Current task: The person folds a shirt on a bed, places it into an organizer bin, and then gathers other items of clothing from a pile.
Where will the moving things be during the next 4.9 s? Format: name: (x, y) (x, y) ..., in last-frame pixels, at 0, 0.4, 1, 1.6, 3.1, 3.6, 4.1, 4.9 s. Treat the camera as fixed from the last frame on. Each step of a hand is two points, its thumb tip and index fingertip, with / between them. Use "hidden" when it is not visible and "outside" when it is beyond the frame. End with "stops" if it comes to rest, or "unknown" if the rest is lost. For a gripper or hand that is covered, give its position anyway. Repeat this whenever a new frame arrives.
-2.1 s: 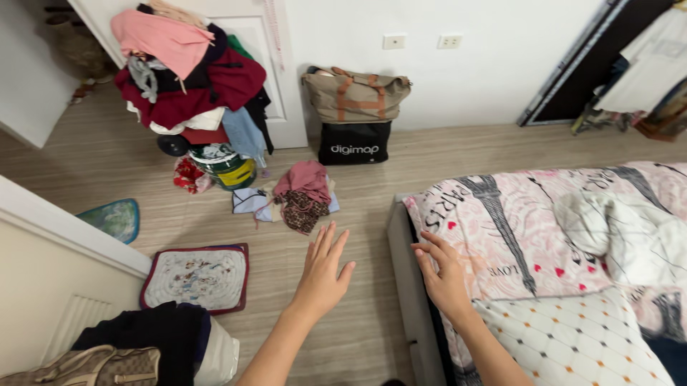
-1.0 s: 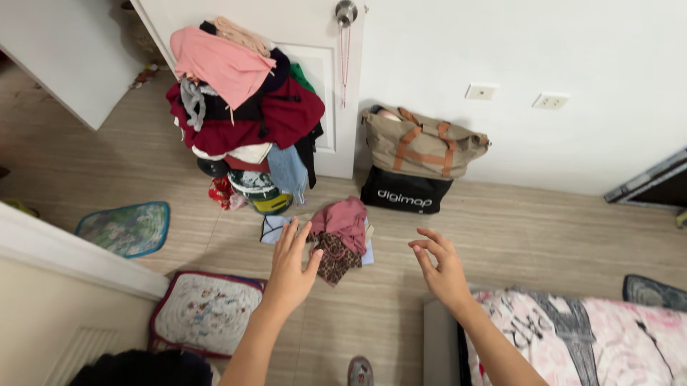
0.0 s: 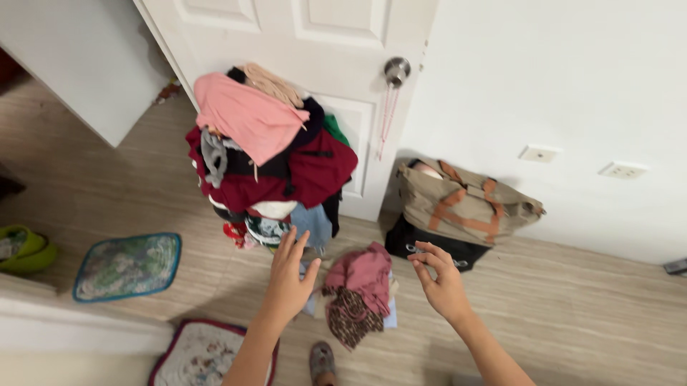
bundle of pink, brown-patterned, cream and light blue clothes: (357, 292) (357, 292) (357, 292) (357, 292) (357, 292) (357, 292) (357, 292) (366, 260)
left hand: (319, 261)/(306, 231) (279, 222)/(269, 193) (269, 212)/(261, 186) (277, 207)/(271, 181) (344, 218)/(341, 201) (340, 241)/(338, 224) (336, 238)/(330, 239) (339, 250)/(328, 251)
right hand: (415, 262)/(410, 257) (368, 231)/(366, 225) (360, 226)/(358, 221) (368, 231)/(367, 225) (407, 246)/(405, 242) (387, 261)/(390, 248) (386, 266)/(405, 263) (383, 265)/(398, 266)

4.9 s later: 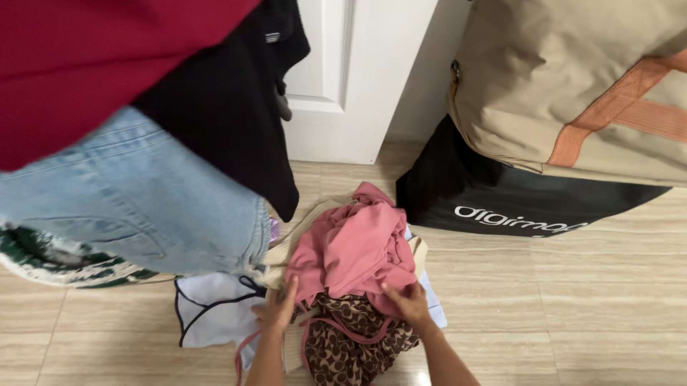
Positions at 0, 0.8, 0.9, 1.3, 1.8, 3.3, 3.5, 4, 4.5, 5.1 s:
bundle of pink, brown-patterned, cream and light blue clothes: (350, 284) (357, 274) (363, 277) (415, 303) outside hidden hidden hidden hidden hidden
left hand: (296, 282)/(278, 284) (320, 270)/(319, 278) (320, 271)/(320, 272) (333, 294)/(328, 290) (429, 291)/(422, 289) outside unknown
right hand: (384, 287)/(404, 276) (378, 287)/(371, 283) (383, 288)/(376, 285) (428, 314)/(416, 306) (638, 317)/(587, 292) unknown

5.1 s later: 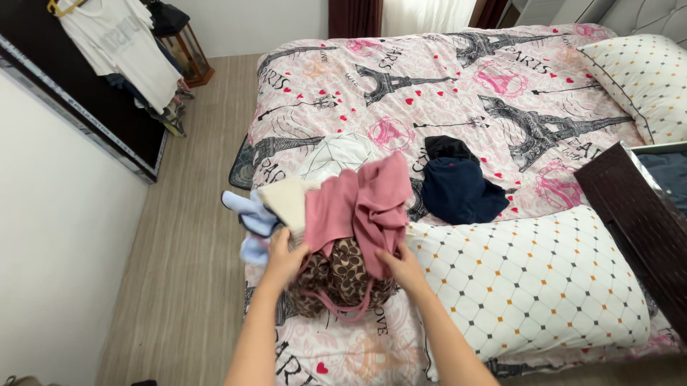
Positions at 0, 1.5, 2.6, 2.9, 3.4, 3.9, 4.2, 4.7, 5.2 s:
bundle of pink, brown-patterned, cream and light blue clothes: (338, 234) (379, 218) (379, 218) (379, 218) (379, 218) hidden hidden hidden hidden
left hand: (306, 245)/(297, 226) (136, 303)/(147, 284) (47, 280)/(64, 264) (71, 212)/(84, 201) (95, 137)/(109, 131) (90, 97)/(102, 93) (65, 61)/(80, 59) (83, 28)/(96, 27) outside
right hand: (381, 251)/(389, 242) (264, 262)/(262, 259) (183, 227)/(181, 227) (194, 181)/(193, 182) (197, 121)/(196, 123) (178, 86)/(177, 88) (160, 64)/(161, 67) (170, 39)/(170, 42) (187, 4)/(186, 8)

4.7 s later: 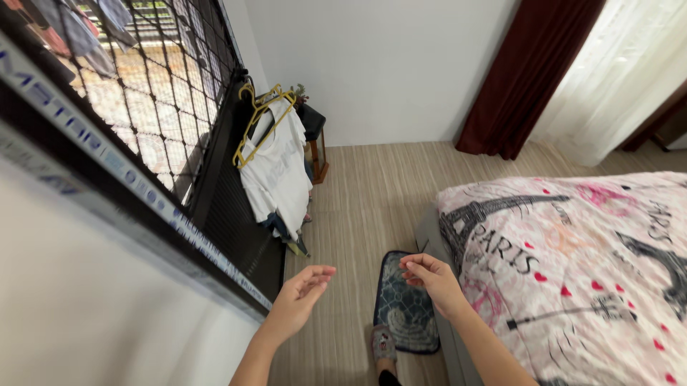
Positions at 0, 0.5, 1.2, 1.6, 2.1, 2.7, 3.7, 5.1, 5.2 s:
white and navy shirts on yellow and black hangers: (276, 169) (276, 169) (276, 169) (276, 169) (277, 181) (281, 178) (358, 181) (389, 178) (389, 178)
left hand: (324, 284)/(334, 273) (331, 196)/(336, 188) (272, 162)/(264, 154) (255, 169)/(240, 160) (256, 176)/(246, 167) (266, 168)/(262, 160) (300, 127)/(285, 107) (366, 202)/(368, 212) (369, 204)/(372, 211)
right hand: (411, 264)/(404, 262) (403, 186)/(397, 187) (359, 161)/(355, 164) (336, 153)/(332, 155) (333, 160)/(329, 163) (334, 158)/(331, 161) (360, 140)/(365, 132) (418, 135)/(406, 140) (422, 145)/(409, 148)

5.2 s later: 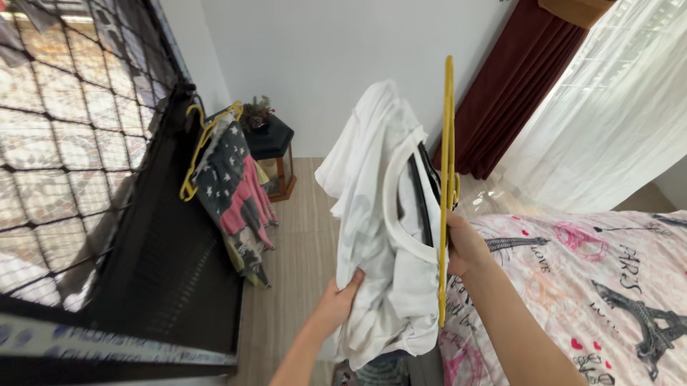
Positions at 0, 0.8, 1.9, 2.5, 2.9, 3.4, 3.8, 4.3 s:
white and navy shirts on yellow and black hangers: (386, 231) (369, 373) outside outside outside outside outside outside
left hand: (364, 274)/(365, 274) (285, 378)/(313, 351) outside outside outside outside outside outside
right hand: (434, 209)/(418, 210) (453, 368)/(437, 357) outside outside outside outside outside outside

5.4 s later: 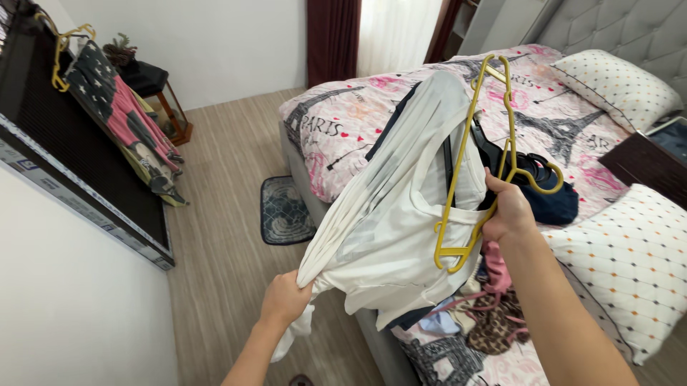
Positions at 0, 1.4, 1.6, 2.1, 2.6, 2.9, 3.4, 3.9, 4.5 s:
white and navy shirts on yellow and black hangers: (413, 220) (493, 272) (482, 257) (430, 220) (384, 217) (371, 232) (341, 213) (316, 187) (306, 131)
left hand: (313, 277)/(309, 276) (449, 299)/(448, 282) (443, 291)/(446, 280) (352, 237)/(348, 224) (312, 218)/(315, 201) (307, 225)/(309, 224) (273, 203)/(276, 204) (233, 176)/(226, 173) (260, 73)/(249, 59)
right hand: (486, 173)/(474, 165) (588, 234)/(570, 230) (567, 216)/(553, 213) (517, 197)/(509, 194) (457, 195)/(452, 194) (435, 205)/(436, 197) (406, 181)/(410, 180) (356, 148)/(361, 144) (293, 106)/(301, 105)

